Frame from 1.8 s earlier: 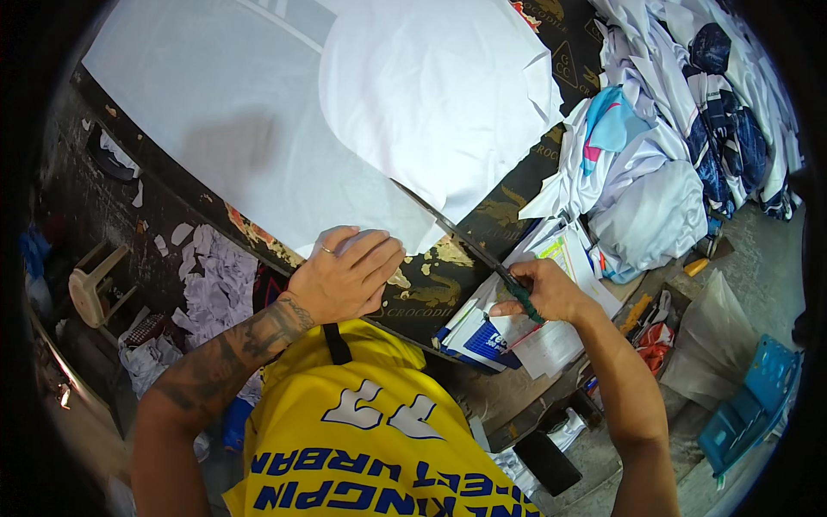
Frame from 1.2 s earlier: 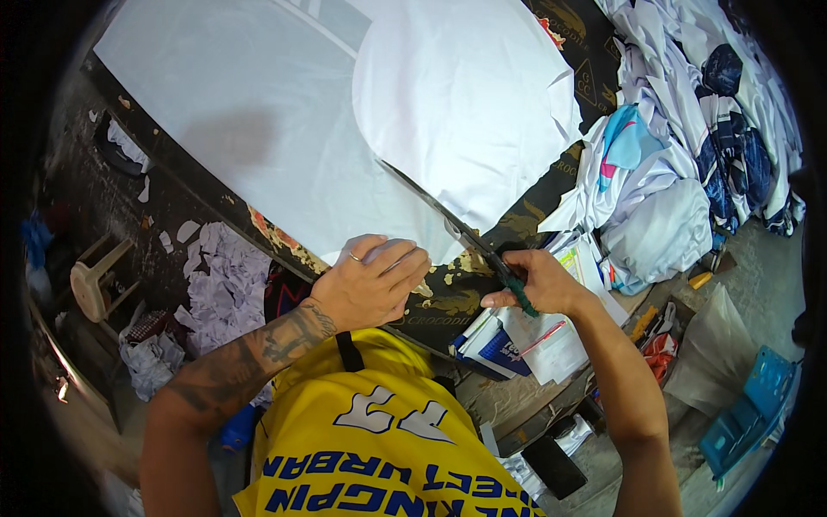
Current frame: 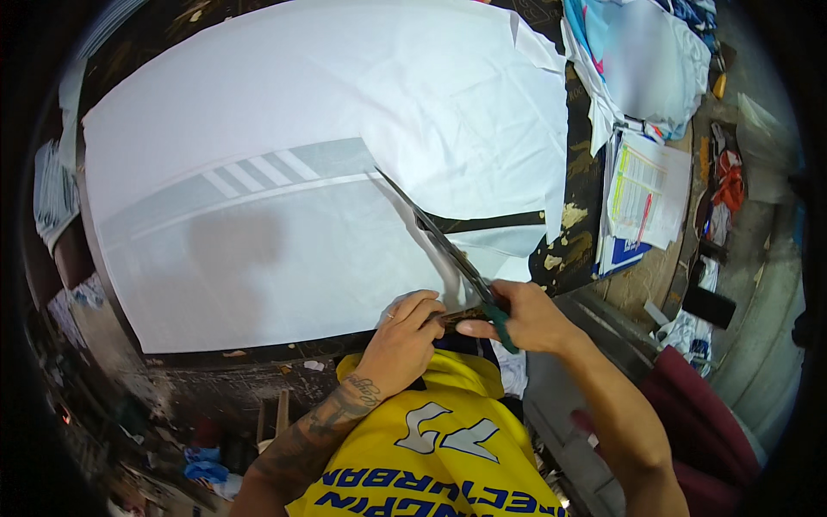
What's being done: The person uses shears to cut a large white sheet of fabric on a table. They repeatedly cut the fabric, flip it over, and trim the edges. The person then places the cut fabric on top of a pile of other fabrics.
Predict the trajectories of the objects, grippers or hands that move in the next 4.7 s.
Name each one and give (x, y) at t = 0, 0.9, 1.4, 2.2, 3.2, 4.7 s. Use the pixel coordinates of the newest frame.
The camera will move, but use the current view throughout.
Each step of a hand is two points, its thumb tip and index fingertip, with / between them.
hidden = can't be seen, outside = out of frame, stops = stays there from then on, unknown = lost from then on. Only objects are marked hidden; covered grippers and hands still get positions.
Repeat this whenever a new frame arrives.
large green-handled shears: (452, 256) (478, 184) (435, 127) (308, 133) (196, 158) (466, 345)
white fabric with pale grey striped jersey print: (271, 239) (245, 237) (246, 239) (240, 256) (257, 233) (320, 248)
left hand: (427, 341)/(438, 331) (381, 234)/(373, 193) (383, 228)/(373, 191) (410, 230)/(395, 188) (415, 220)/(406, 190) (497, 233)/(510, 201)
right hand: (463, 327)/(497, 313) (517, 242)/(542, 228) (496, 174)/(525, 131) (350, 178)/(395, 128) (221, 197)/(241, 135) (430, 381)/(432, 397)

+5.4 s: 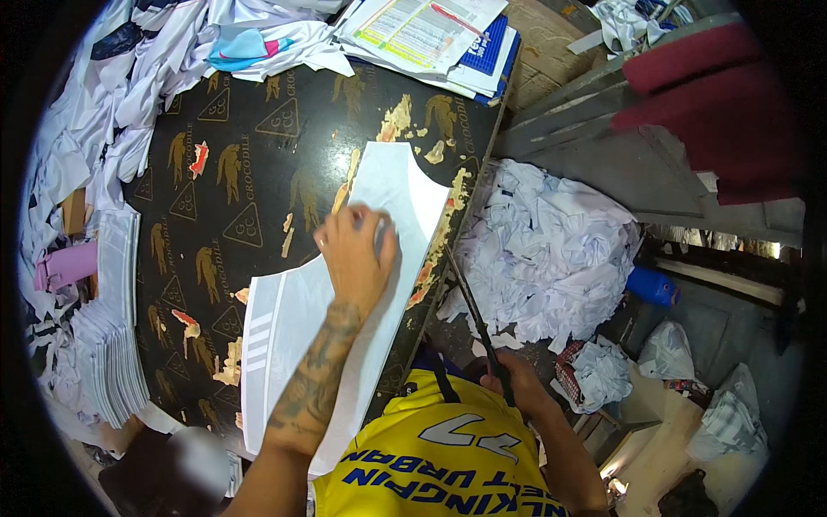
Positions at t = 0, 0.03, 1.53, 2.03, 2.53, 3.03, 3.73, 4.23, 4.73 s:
large green-handled shears: (481, 326) (479, 328) (421, 280) (417, 247) (512, 144) (434, 168) (450, 139) (509, 168) (517, 193)
white fabric with pale grey striped jersey print: (339, 317) (333, 318) (353, 293) (349, 282) (339, 318) (321, 322) (298, 341) (305, 357) (320, 341)
left hand: (397, 237)/(389, 227) (401, 250)/(392, 242) (376, 293)/(370, 263) (376, 291)/(372, 263) (459, 207)/(447, 194) (292, 396)/(270, 427) (420, 222)/(412, 222) (380, 371)/(369, 374) (450, 277)/(439, 276)
right hand: (477, 376)/(487, 370) (477, 378)/(487, 374) (396, 327)/(419, 341) (389, 292)/(414, 309) (516, 210)/(549, 220) (469, 205)/(493, 203) (491, 170)/(515, 164) (561, 174)/(558, 155) (575, 201)/(562, 180)

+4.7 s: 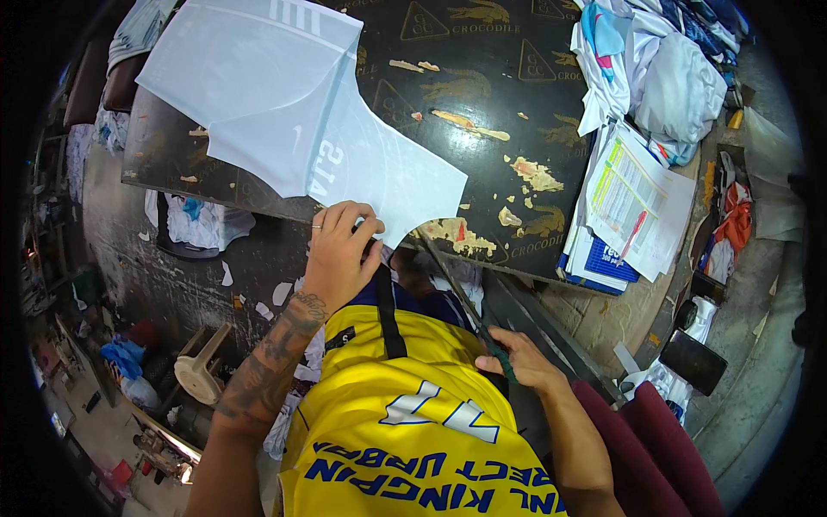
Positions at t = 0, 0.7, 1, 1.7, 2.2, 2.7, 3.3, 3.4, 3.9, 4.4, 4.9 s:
large green-handled shears: (468, 308) (440, 272) (440, 276) (431, 258) (422, 239) (412, 219) (517, 226) (507, 219) (482, 200) (432, 229) (391, 167)
white fabric with pale grey striped jersey print: (291, 110) (294, 119) (294, 122) (291, 119) (288, 116) (283, 111) (274, 97) (274, 99) (282, 100) (267, 87) (257, 76)
left hand: (376, 248)/(376, 236) (375, 240)/(375, 231) (373, 241)/(376, 231) (370, 242)/(375, 233) (368, 245)/(374, 235) (369, 249)/(376, 239) (425, 245)/(429, 194) (424, 249)/(430, 200) (419, 240)/(430, 200) (276, 127)/(270, 118) (348, 154)/(355, 149)
right hand: (473, 369)/(487, 352) (433, 333)/(458, 329) (430, 340)/(459, 339) (421, 322)/(455, 331) (408, 308)/(448, 321) (395, 284)/(440, 302) (539, 282)/(554, 277) (528, 270)/(544, 263) (493, 252)/(522, 248) (439, 296)/(465, 293) (375, 233)/(413, 247)

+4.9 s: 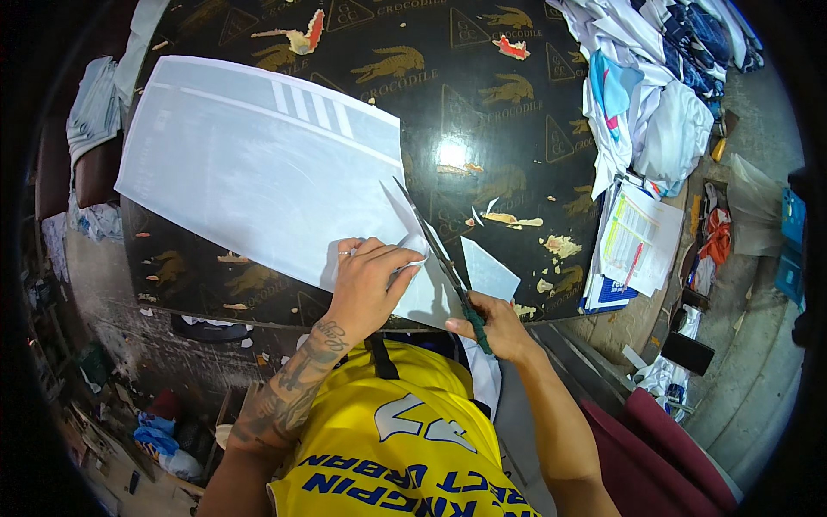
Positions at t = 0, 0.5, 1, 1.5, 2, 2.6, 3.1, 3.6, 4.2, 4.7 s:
large green-handled shears: (447, 266) (435, 270) (417, 248) (405, 222) (419, 207) (611, 281) (571, 260) (583, 247) (583, 247) hidden
white fabric with pale grey striped jersey print: (278, 181) (283, 186) (269, 175) (267, 169) (269, 174) (276, 176) (288, 185) (298, 186) (263, 195) (230, 174)
small white angular fabric piece: (488, 271) (488, 271) (488, 271) (488, 271) (488, 271) (488, 271) (488, 271) (488, 271) (507, 286) (277, 194)
left hand: (414, 269)/(416, 260) (385, 264)/(387, 251) (374, 271)/(383, 256) (370, 271)/(384, 255) (372, 265)/(383, 251) (524, 256)/(513, 204) (460, 231)/(432, 188) (384, 274)/(369, 262) (454, 299)/(436, 254) (266, 231)/(268, 221)
right hand: (444, 326)/(470, 323) (424, 330)/(447, 334) (396, 312)/(420, 322) (381, 293)/(410, 305) (404, 262)/(427, 285) (580, 330)/(585, 337) (556, 301)/(565, 297) (536, 286)/(544, 271) (492, 255)/(500, 252) (275, 159)/(283, 121)

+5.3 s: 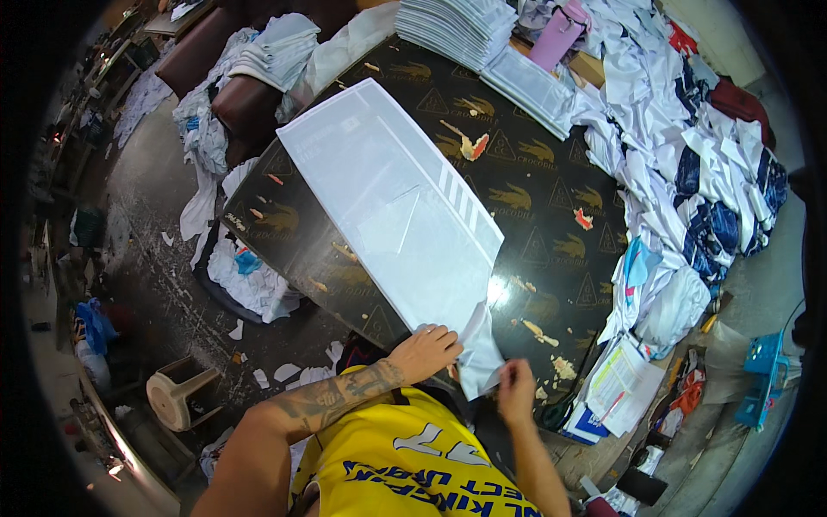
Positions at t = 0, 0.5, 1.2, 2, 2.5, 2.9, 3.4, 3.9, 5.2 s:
white fabric with pale grey striped jersey print: (394, 226) (375, 209) (358, 211) (432, 23) (464, 10) (458, 5) stops
left hand: (451, 371)/(453, 357) (329, 207)/(326, 209) (317, 288)/(311, 282) (384, 8)/(380, 2) outside (335, 117)/(324, 91) (339, 215)/(330, 178) (384, 196)/(388, 165) (569, 224)/(578, 192)
right hand: (503, 368)/(508, 364) (369, 120)/(386, 125) (451, 240)/(455, 242) (500, 36)/(508, 33) (501, 25)/(514, 34) (642, 171)/(648, 182) (691, 244)/(693, 243) (686, 266)/(689, 275) (602, 273)/(674, 223)

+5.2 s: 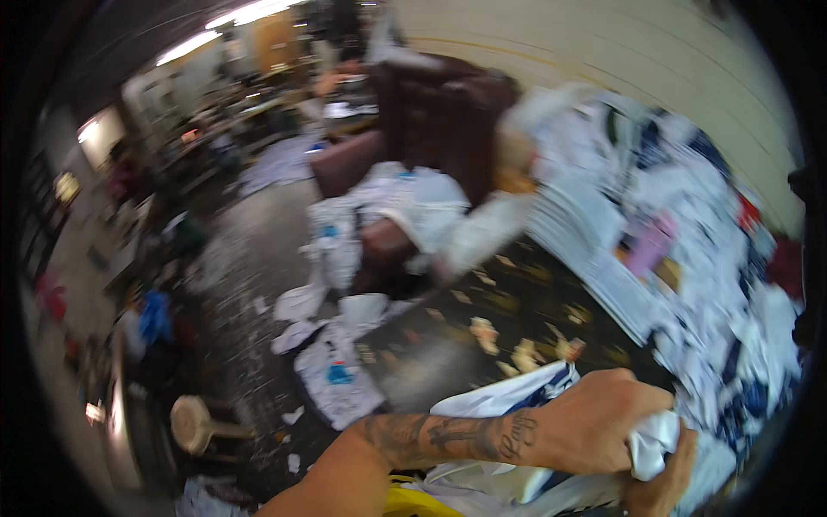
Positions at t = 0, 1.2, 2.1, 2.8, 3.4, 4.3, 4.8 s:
large green-handled shears: hidden hidden hidden outside outside (508, 496) (513, 450)
white fabric sheet with navy jersey print: (530, 420) (493, 412) (520, 397) (525, 415) (525, 444) (508, 427) (496, 413)
left hand: (616, 436)/(626, 419) (468, 325)/(468, 288) (421, 356)/(403, 325) outside outside outside outside
right hand: (632, 458)/(688, 424) (520, 485)/(555, 468) outside outside outside outside (496, 472)/(510, 489)

